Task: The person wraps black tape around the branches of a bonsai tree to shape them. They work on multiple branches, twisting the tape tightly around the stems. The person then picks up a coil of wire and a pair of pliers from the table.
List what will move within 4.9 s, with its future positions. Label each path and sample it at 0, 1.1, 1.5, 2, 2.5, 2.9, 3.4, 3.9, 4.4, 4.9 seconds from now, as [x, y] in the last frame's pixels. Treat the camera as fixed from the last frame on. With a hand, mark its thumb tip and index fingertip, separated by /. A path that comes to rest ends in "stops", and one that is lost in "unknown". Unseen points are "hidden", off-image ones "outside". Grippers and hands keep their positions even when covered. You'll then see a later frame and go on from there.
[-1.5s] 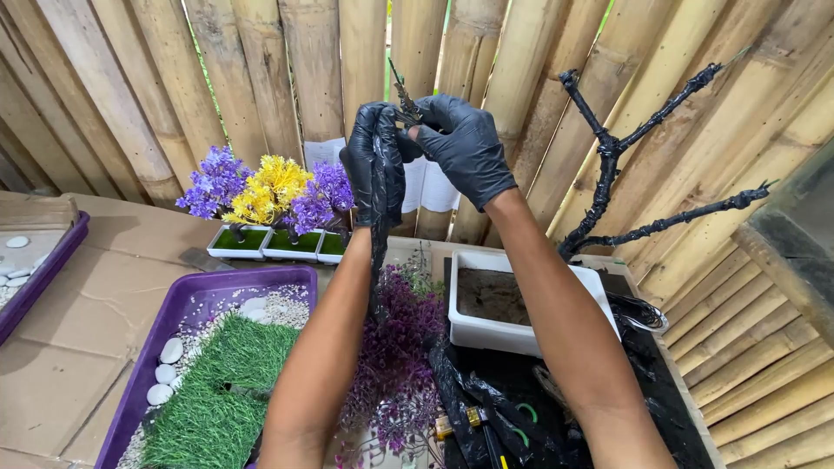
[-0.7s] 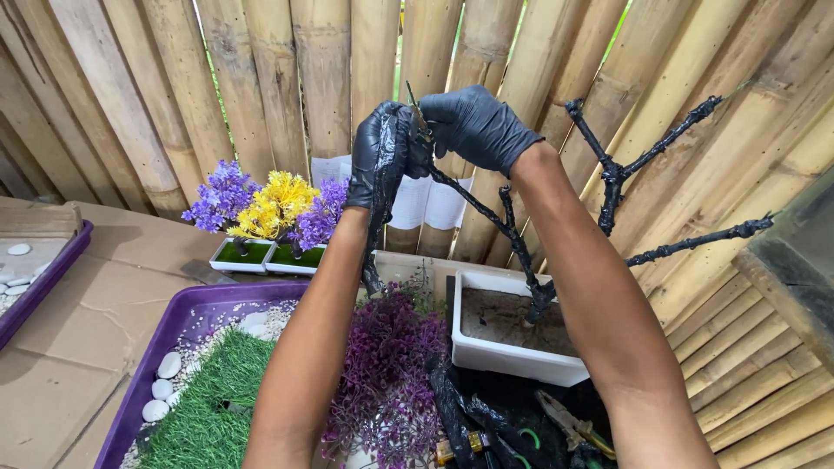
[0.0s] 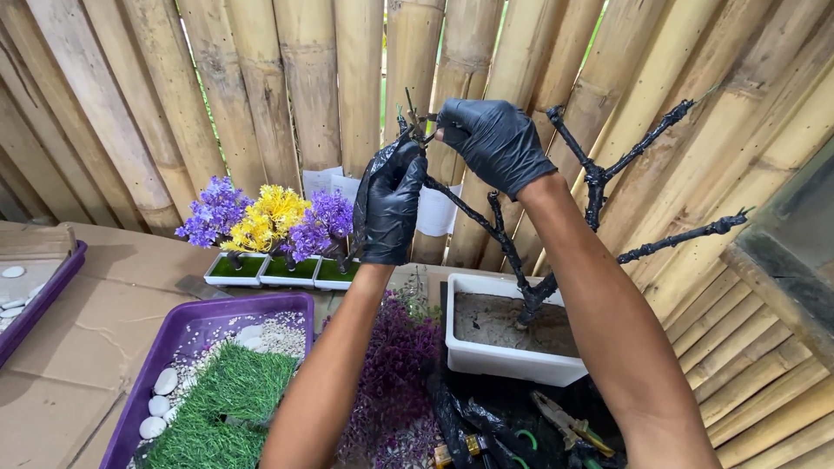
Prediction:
black plastic tape strip: [369, 176] [391, 147] [432, 132] [404, 87] [432, 140] [432, 154] [459, 254] [433, 223] [426, 215] [425, 192]
left hand: [421, 153]/[416, 143] [424, 151]/[422, 145] [422, 145]/[410, 136] [421, 155]/[417, 145] [419, 156]/[414, 144] [416, 156]/[409, 147] [417, 154]/[408, 145] [418, 166]/[406, 156] [420, 166]/[408, 157] [408, 170]/[400, 158]
right hand: [439, 124]/[444, 128] [454, 129]/[469, 131] [443, 188]/[460, 159] [430, 138]/[422, 83] [470, 128]/[447, 92] [457, 168]/[461, 149] [577, 148]/[594, 161] [423, 148]/[434, 150] [442, 148]/[446, 149] [415, 161]/[411, 123]

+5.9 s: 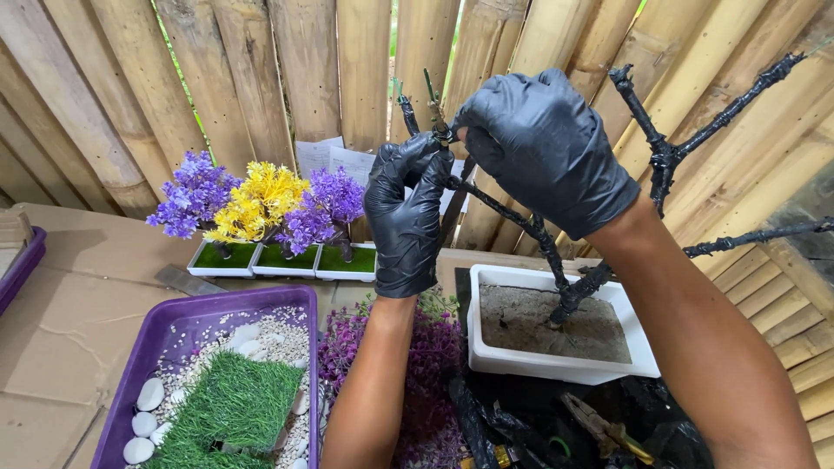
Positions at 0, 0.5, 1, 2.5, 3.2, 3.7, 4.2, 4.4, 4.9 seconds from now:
black plastic tape strip: [459, 195] [472, 222] [473, 236] [463, 279] [457, 273] [423, 276] [395, 246] [385, 234] [380, 198]
left hand: [442, 157]/[435, 141] [442, 157]/[436, 142] [442, 157]/[435, 140] [461, 169]/[442, 150] [454, 180]/[442, 148] [409, 150]/[411, 152] [405, 100]/[410, 110] [398, 99]/[403, 105] [416, 143]/[436, 155]
right hand: [465, 121]/[471, 121] [478, 122]/[488, 132] [479, 122]/[477, 120] [459, 175]/[466, 184] [446, 197]/[453, 196] [437, 155]/[438, 138] [446, 126]/[431, 112] [438, 127]/[421, 108] [459, 94]/[467, 88]

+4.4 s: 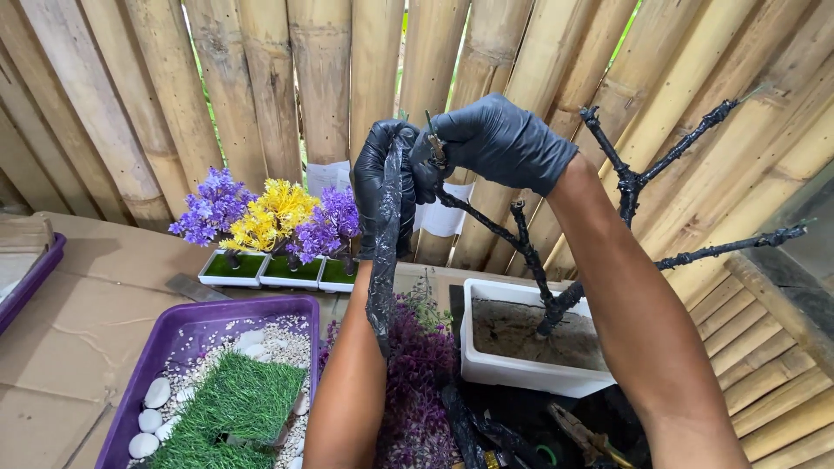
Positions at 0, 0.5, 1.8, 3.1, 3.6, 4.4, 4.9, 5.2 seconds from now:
black plastic tape strip: [387, 241] [384, 209] [449, 179] [373, 219] [394, 174] [402, 162] [431, 156] [460, 190]
left hand: [403, 128]/[407, 133] [417, 162]/[433, 173] [454, 184]/[443, 164] [405, 146]/[407, 129] [452, 163]/[445, 145] [462, 155]/[448, 151] [461, 179]/[455, 156] [457, 197]/[452, 165]
right hand: [435, 152]/[422, 135] [453, 125]/[460, 121] [449, 197]/[461, 207] [426, 148]/[415, 142] [455, 121]/[467, 121] [482, 163]/[487, 171] [462, 187]/[464, 190] [455, 221]/[468, 232]

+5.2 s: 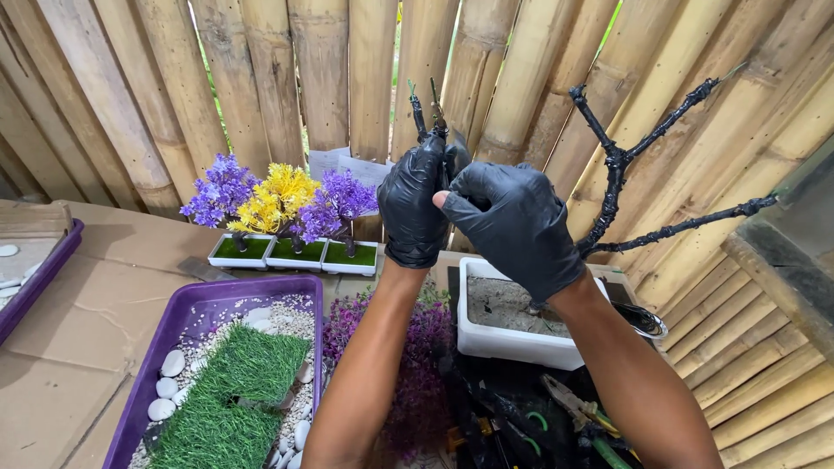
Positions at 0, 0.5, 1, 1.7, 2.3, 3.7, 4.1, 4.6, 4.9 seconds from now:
black plastic tape strip: [450, 163] [398, 237] [383, 223] [372, 205] [368, 162] [412, 116] [443, 143] [458, 173] [443, 221]
left hand: [448, 171]/[442, 140] [414, 145]/[418, 131] [411, 127]/[410, 114] [417, 114]/[415, 107] [413, 99]/[425, 100] [454, 146]/[445, 137] [456, 152]/[443, 133] [460, 160]/[445, 141] [432, 151]/[440, 151]
right hand: [444, 190]/[456, 201] [451, 200]/[461, 202] [432, 143]/[437, 131] [435, 144]/[435, 134] [417, 115]/[432, 109] [456, 150]/[459, 157] [447, 182]/[454, 191] [455, 202]/[472, 217] [447, 208]/[466, 218]

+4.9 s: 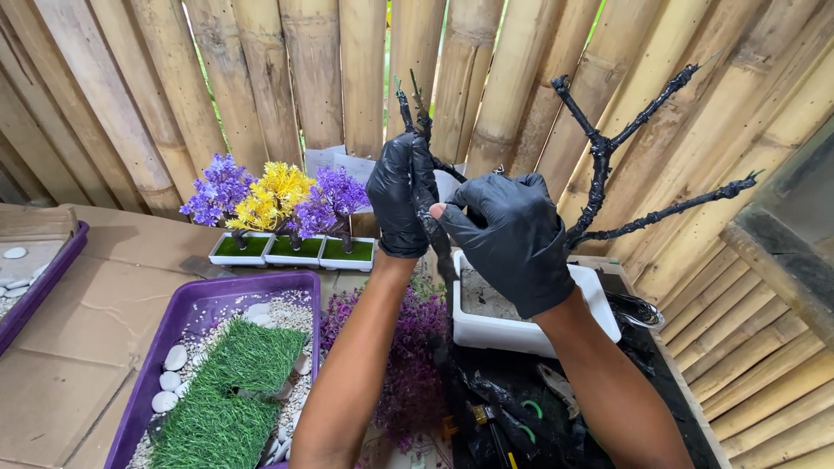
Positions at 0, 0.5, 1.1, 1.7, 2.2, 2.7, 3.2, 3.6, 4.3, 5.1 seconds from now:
black plastic tape strip: [431, 215] [374, 202] [366, 160] [364, 123] [389, 112] [403, 114] [426, 57] [430, 103] [440, 151] [393, 200]
left hand: [418, 147]/[426, 146] [402, 119]/[411, 129] [384, 103]/[394, 105] [407, 125]/[413, 145] [406, 125]/[421, 140] [416, 150]/[423, 125] [427, 147]/[422, 117] [431, 156]/[424, 127] [443, 156]/[427, 131] [395, 118]/[413, 135]
right hand: [433, 201]/[452, 211] [444, 138]/[439, 125] [401, 112]/[399, 111] [411, 96]/[416, 95] [442, 111]/[466, 105] [447, 118]/[464, 134] [442, 71]/[468, 67] [451, 120]/[472, 120] [434, 170]/[454, 185] [445, 131]/[443, 120]

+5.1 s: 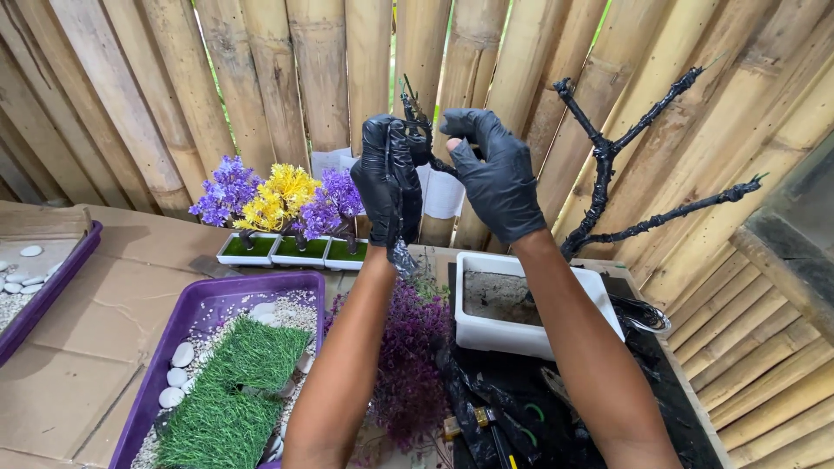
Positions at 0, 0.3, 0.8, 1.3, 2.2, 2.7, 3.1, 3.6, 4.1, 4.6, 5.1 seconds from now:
black plastic tape strip: [395, 202] [367, 173] [367, 103] [408, 96] [445, 131] [430, 159] [419, 168] [401, 117] [408, 63] [451, 95] [483, 83]
left hand: [398, 121]/[415, 138] [395, 105]/[398, 108] [410, 104]/[413, 84] [443, 127]/[435, 108] [443, 139]/[435, 127] [440, 143]/[432, 118] [371, 108]/[415, 133] [390, 106]/[396, 111] [379, 111]/[407, 113] [431, 122]/[427, 100] [428, 121]/[426, 100]
right hand: [447, 134]/[445, 123] [435, 118]/[425, 102] [421, 116]/[407, 103] [448, 88]/[464, 96] [454, 134]/[466, 147] [443, 176]/[453, 179] [464, 138]/[461, 136] [413, 107]/[401, 100] [438, 78]/[445, 75] [465, 89]/[488, 84] [497, 79]/outside

